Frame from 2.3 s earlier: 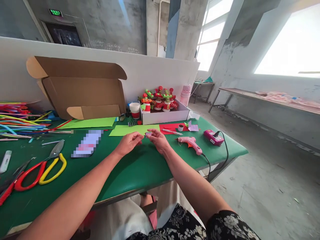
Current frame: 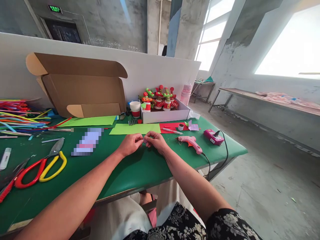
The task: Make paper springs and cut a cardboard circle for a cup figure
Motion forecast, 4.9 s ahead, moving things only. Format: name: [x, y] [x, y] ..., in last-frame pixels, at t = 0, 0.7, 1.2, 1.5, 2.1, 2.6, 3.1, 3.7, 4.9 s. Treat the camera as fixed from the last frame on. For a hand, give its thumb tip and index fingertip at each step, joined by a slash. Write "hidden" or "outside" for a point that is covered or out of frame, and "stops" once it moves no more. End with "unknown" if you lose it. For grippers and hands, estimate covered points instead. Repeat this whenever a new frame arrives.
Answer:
small dark coil spring with purple paper end: [146, 142] [145, 141] [145, 138] [145, 136] [143, 137] [142, 137] [142, 136] [141, 138] [136, 129]
left hand: [144, 140]/[141, 143] [144, 139]/[141, 143] [146, 137]/[142, 141] [148, 138]/[147, 133] [145, 138]/[148, 134] [145, 138]/[148, 135] [145, 137]/[149, 135] [145, 137]/[150, 133] [135, 122]/[131, 130]
right hand: [142, 136]/[146, 139] [142, 136]/[146, 138] [144, 134]/[145, 138] [145, 134]/[146, 137] [143, 136]/[141, 138] [144, 135]/[142, 137] [144, 135]/[142, 138] [143, 135]/[141, 138] [135, 133]/[133, 126]

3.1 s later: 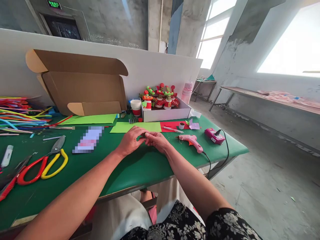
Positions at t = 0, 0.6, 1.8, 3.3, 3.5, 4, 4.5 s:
small dark coil spring with purple paper end: [143, 135] [142, 137] [137, 128] [135, 126] [138, 126] [138, 128] [137, 129]
left hand: [146, 137]/[150, 134] [146, 136]/[151, 132] [136, 121]/[132, 129] [134, 122]/[132, 124] [138, 127]/[136, 123] [132, 121]/[132, 119] [135, 123]/[134, 127]
right hand: [145, 134]/[143, 137] [144, 135]/[142, 137] [135, 132]/[134, 125] [140, 126]/[140, 119] [143, 120]/[137, 127] [137, 131]/[137, 126] [135, 133]/[134, 127]

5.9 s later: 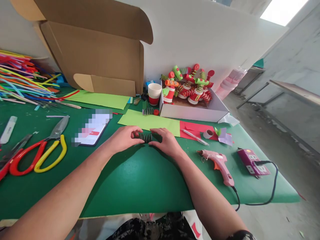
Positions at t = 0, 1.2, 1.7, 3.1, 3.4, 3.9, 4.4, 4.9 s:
small dark coil spring with purple paper end: [146, 138] [146, 138] [147, 138] [152, 137] [153, 137] [153, 136] stops
left hand: [144, 141]/[142, 134] [143, 140]/[143, 135] [145, 140]/[144, 131] [151, 133]/[155, 132] [150, 131]/[148, 129] [148, 132]/[149, 131] [153, 133]/[151, 129] [155, 137]/[153, 129]
right hand: [148, 143]/[148, 130] [150, 142]/[144, 133] [149, 140]/[148, 129] [156, 132]/[152, 125] [154, 131]/[153, 128] [151, 134]/[151, 129] stops

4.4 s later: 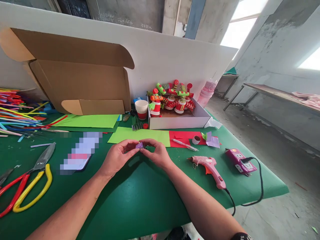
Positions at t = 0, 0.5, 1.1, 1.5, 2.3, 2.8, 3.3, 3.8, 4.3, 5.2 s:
small dark coil spring with purple paper end: [140, 147] [141, 148] [144, 155] [145, 156] [142, 154] stops
pink hot glue gun: [210, 166] [210, 166] [210, 166] [208, 168] [174, 146] [163, 145] [161, 144] stops
left hand: [141, 147]/[139, 143] [142, 151]/[141, 143] [142, 154]/[142, 147] [141, 154]/[141, 147] [141, 153]/[142, 147] [142, 153]/[141, 148] stops
right hand: [139, 149]/[138, 143] [140, 150]/[137, 144] [147, 156]/[149, 141] [212, 174]/[218, 176] [173, 158]/[171, 156] [161, 158]/[163, 160] [161, 157]/[160, 157] [162, 157]/[162, 158] [161, 157]/[165, 160] [161, 158]/[165, 161]

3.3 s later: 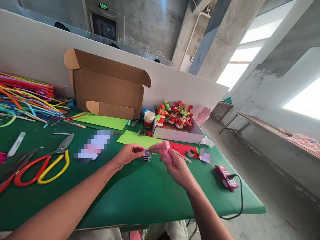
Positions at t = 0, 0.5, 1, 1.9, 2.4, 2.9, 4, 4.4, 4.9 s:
small dark coil spring with purple paper end: [146, 155] [147, 156] [146, 156] [146, 156] [146, 156] [149, 153] [146, 148] stops
pink hot glue gun: [163, 149] [163, 149] [163, 149] [162, 149] [169, 150] [197, 165] [203, 172] stops
left hand: [148, 153]/[146, 150] [148, 155]/[146, 151] [148, 155]/[146, 151] [148, 155]/[146, 152] [148, 155]/[146, 151] [146, 150]/[146, 146] [145, 146]/[145, 144] [146, 148]/[145, 147] [145, 148]/[147, 147]
right hand: [163, 158]/[162, 158] [163, 158]/[164, 159] [163, 158]/[166, 161] [163, 159]/[166, 162] [167, 156]/[167, 160] [194, 169]/[191, 173] [146, 147]/[145, 147] [144, 149]/[146, 148] [144, 148]/[146, 149]

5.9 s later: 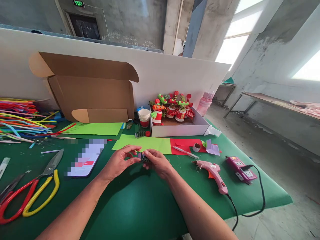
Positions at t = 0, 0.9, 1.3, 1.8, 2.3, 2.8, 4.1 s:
small dark coil spring with purple paper end: [142, 157] [142, 168] [147, 152] [143, 158] [141, 157] [139, 157] [140, 154]
left hand: [142, 158]/[142, 148] [147, 165]/[139, 165] [139, 154]/[140, 149] [144, 158]/[143, 157] [140, 154]/[143, 155] [140, 154]/[143, 157] [141, 152]/[140, 154]
right hand: [144, 150]/[142, 155] [140, 162]/[139, 162] [148, 145]/[143, 147] [145, 148]/[144, 153] [144, 150]/[143, 154] [142, 153]/[141, 156] [142, 154]/[140, 153]

